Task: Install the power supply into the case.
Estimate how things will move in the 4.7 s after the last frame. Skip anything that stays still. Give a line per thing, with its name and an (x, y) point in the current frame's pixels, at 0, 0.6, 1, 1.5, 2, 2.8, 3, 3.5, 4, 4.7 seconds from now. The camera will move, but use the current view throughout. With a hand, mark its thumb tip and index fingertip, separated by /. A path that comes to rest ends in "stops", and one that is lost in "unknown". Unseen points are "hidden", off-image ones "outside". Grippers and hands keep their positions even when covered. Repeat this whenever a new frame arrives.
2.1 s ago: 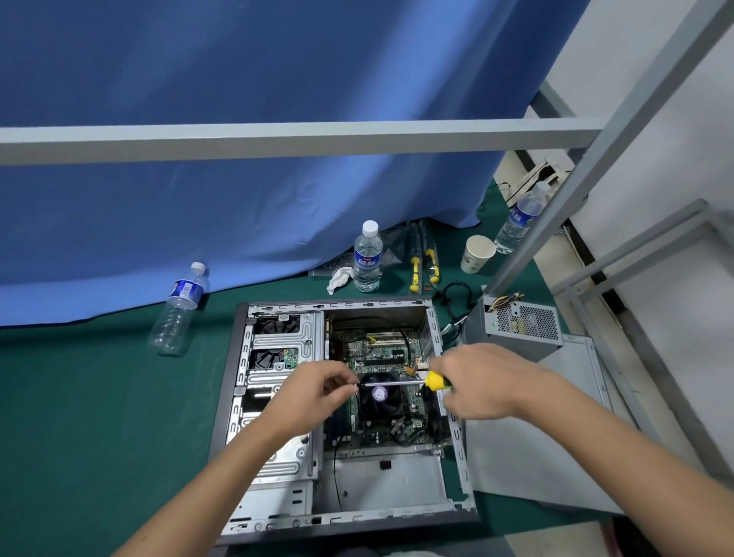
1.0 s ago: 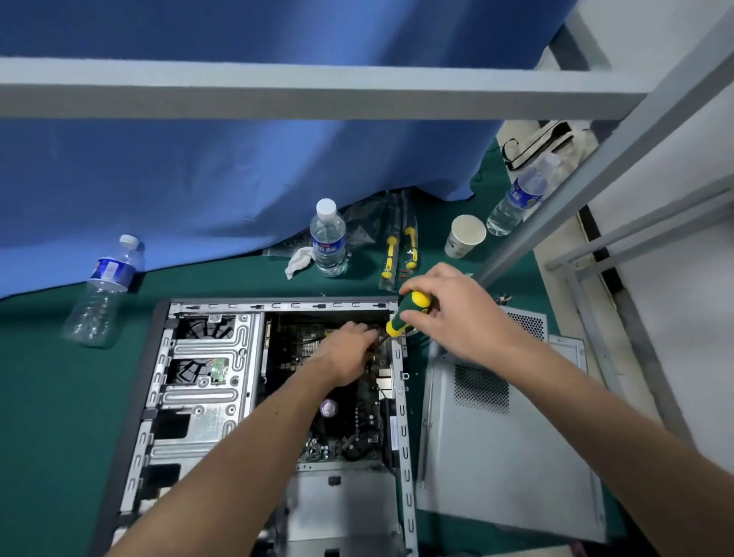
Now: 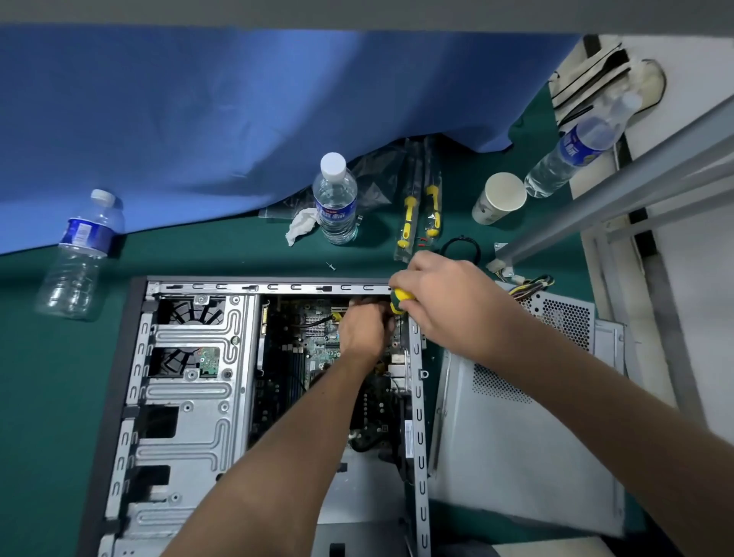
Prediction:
green and yellow screwdriver: (398, 306) (393, 308) (393, 305) (394, 310) (395, 314) (386, 321) (383, 321) (384, 325) (384, 330) (401, 329)
small metal screw: hidden hidden hidden hidden hidden (348, 331) (351, 331) (354, 331) (353, 333) (372, 336)
left hand: (381, 322)/(383, 331) (381, 321)/(381, 320) (378, 319)/(379, 317) (388, 319)/(386, 320) (370, 343)/(371, 337) (345, 342)/(346, 332) (348, 342)/(348, 333) (350, 340)/(351, 334) (348, 340)/(349, 335) (362, 343)/(366, 340)
right hand: (396, 290)/(389, 279) (397, 293)/(387, 286) (393, 294)/(380, 286) (395, 287)/(390, 279) (421, 293)/(413, 273) (432, 291)/(423, 272) (429, 292)/(422, 272) (427, 297)/(416, 281) (427, 305)/(411, 284) (436, 290)/(420, 272)

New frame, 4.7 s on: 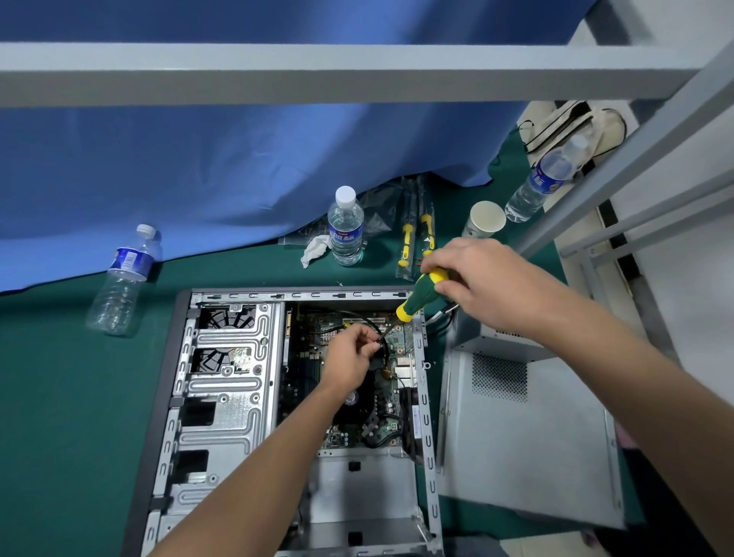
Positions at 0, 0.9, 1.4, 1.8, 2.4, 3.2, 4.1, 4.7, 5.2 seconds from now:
green and yellow screwdriver: (406, 312) (411, 312) (402, 309) (401, 310) (401, 308) (399, 312) (391, 317) (395, 320) (397, 322)
left hand: (372, 344)/(375, 341) (386, 329)/(392, 327) (391, 332)/(390, 331) (386, 332)/(387, 328) (393, 331)/(386, 328) (378, 352)/(384, 346) (266, 385)/(263, 345) stops
right hand: (432, 279)/(419, 268) (416, 289)/(412, 280) (412, 294)/(398, 286) (410, 295)/(396, 288) (412, 294)/(391, 291) (402, 282)/(406, 294) (390, 303)/(390, 292) (390, 315)/(385, 297) (397, 306)/(392, 292)

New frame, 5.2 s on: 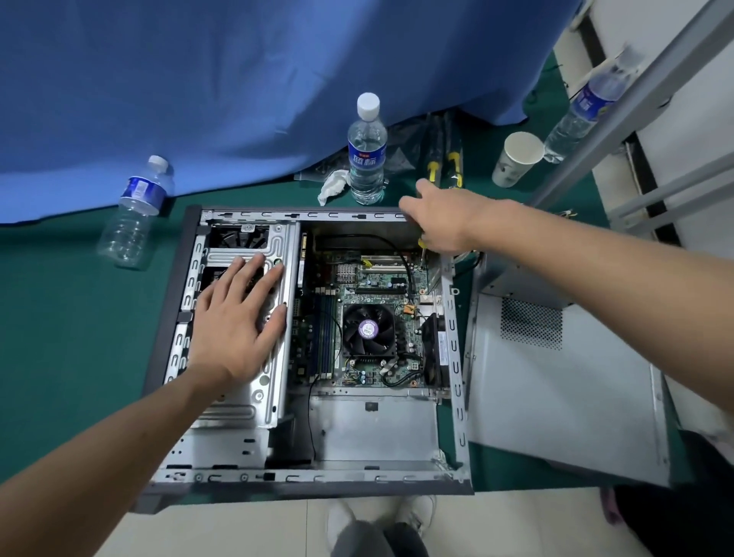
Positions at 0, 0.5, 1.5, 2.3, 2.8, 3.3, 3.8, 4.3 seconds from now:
right hand: (424, 224)/(418, 211) (412, 223)/(425, 214) (426, 229)/(410, 212) (424, 228)/(411, 204) (426, 236)/(405, 215) (414, 221)/(422, 210) (404, 222)/(423, 214) (408, 222)/(423, 219)

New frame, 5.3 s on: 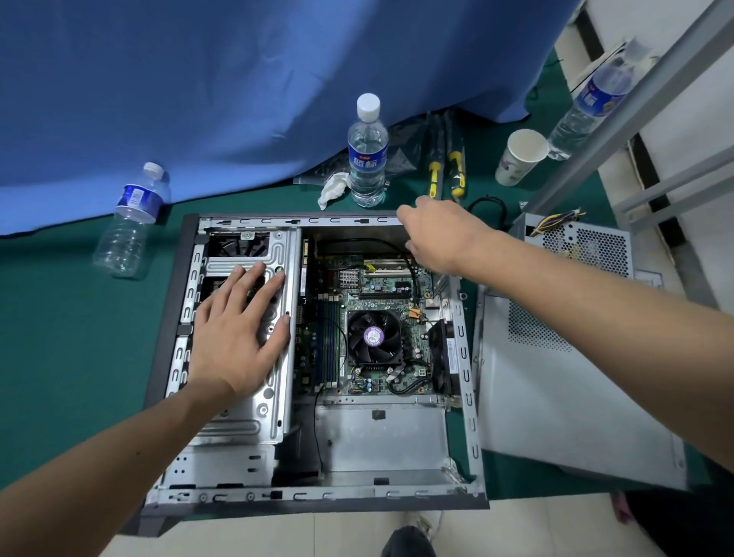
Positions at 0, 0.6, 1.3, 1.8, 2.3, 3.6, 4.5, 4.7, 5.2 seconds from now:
green and yellow screwdriver: hidden (438, 235) (506, 353) (480, 361) (502, 359) (467, 359) (473, 423) (475, 420) (485, 419)
small metal screw: hidden hidden hidden hidden hidden (397, 381) (360, 344) (341, 330) (338, 333)
left hand: (281, 316)/(278, 275) (282, 316)/(279, 275) (282, 316)/(279, 275) (283, 317)/(278, 274) (284, 317)/(278, 275) (391, 380)/(409, 376) (358, 358)/(356, 344) (339, 347)/(333, 334) (332, 342)/(328, 333)
right hand: (411, 233)/(414, 223) (452, 200)/(469, 212) (493, 379)/(490, 382) (468, 373)/(472, 384) (483, 370)/(480, 373) (399, 374)/(398, 369) (428, 421)/(471, 485) (437, 419)/(484, 478) (474, 428)/(508, 463)

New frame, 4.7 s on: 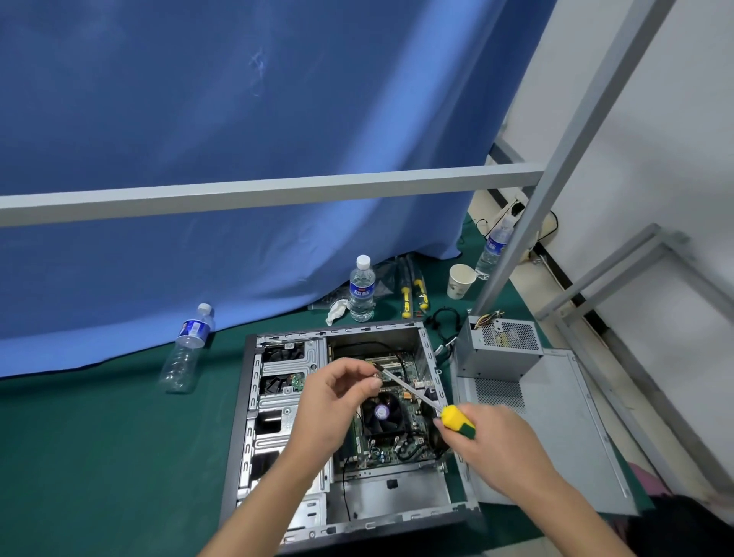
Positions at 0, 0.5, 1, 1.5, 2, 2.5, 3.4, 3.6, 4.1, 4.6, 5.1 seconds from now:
green and yellow screwdriver: (450, 416) (456, 419) (453, 428) (436, 405) (451, 368) (418, 324) (412, 338) stops
small metal screw: (378, 374) (377, 376) (373, 406) (378, 445) hidden hidden hidden hidden hidden hidden hidden
left hand: (377, 385)/(376, 375) (373, 383)/(374, 374) (370, 401)/(373, 399) (372, 450)/(375, 449) (406, 415)/(405, 412) (405, 367)/(402, 370) (405, 378)/(405, 376) stops
right hand: (431, 420)/(459, 445) (452, 426)/(471, 440) (458, 434)/(465, 428) (445, 380)/(458, 373) (460, 345)/(457, 332) (420, 301)/(405, 293) (421, 327)/(400, 320) (419, 326)/(398, 320) (420, 325)/(400, 322) (423, 330)/(403, 327) (420, 330)/(413, 331)

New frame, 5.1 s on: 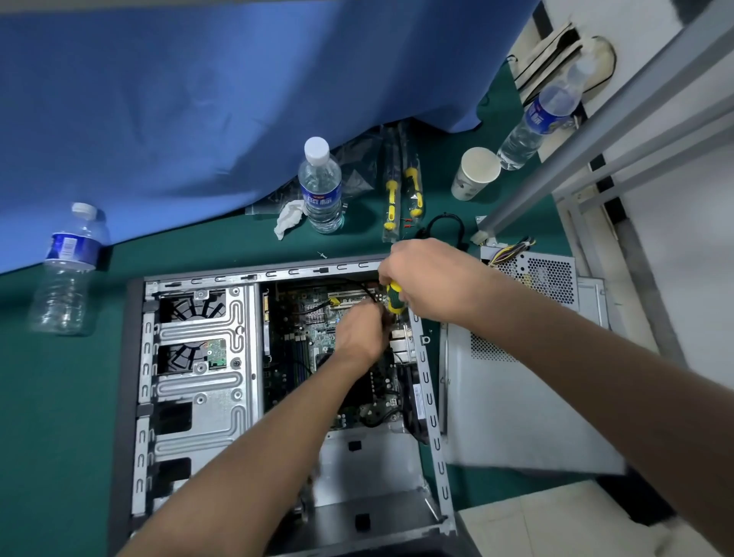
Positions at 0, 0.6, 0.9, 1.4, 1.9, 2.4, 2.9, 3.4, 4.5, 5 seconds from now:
green and yellow screwdriver: (395, 302) hidden hidden hidden hidden hidden hidden (395, 325) hidden (393, 323)
left hand: (376, 328)/(376, 325) (277, 387)/(258, 339) (274, 391)/(261, 343) (273, 395)/(259, 346) (272, 395)/(260, 345) (272, 397)/(261, 346) (271, 396)/(260, 345) (272, 397)/(261, 346) (274, 396)/(261, 346) (285, 400)/(257, 339)
right hand: (406, 287)/(395, 286) (410, 303)/(398, 293) (386, 298)/(384, 290) (395, 300)/(385, 290) (402, 298)/(386, 290) (398, 305)/(373, 300) (403, 303)/(368, 295) (400, 299)/(380, 299) (381, 304)/(379, 300) (393, 304)/(391, 286)

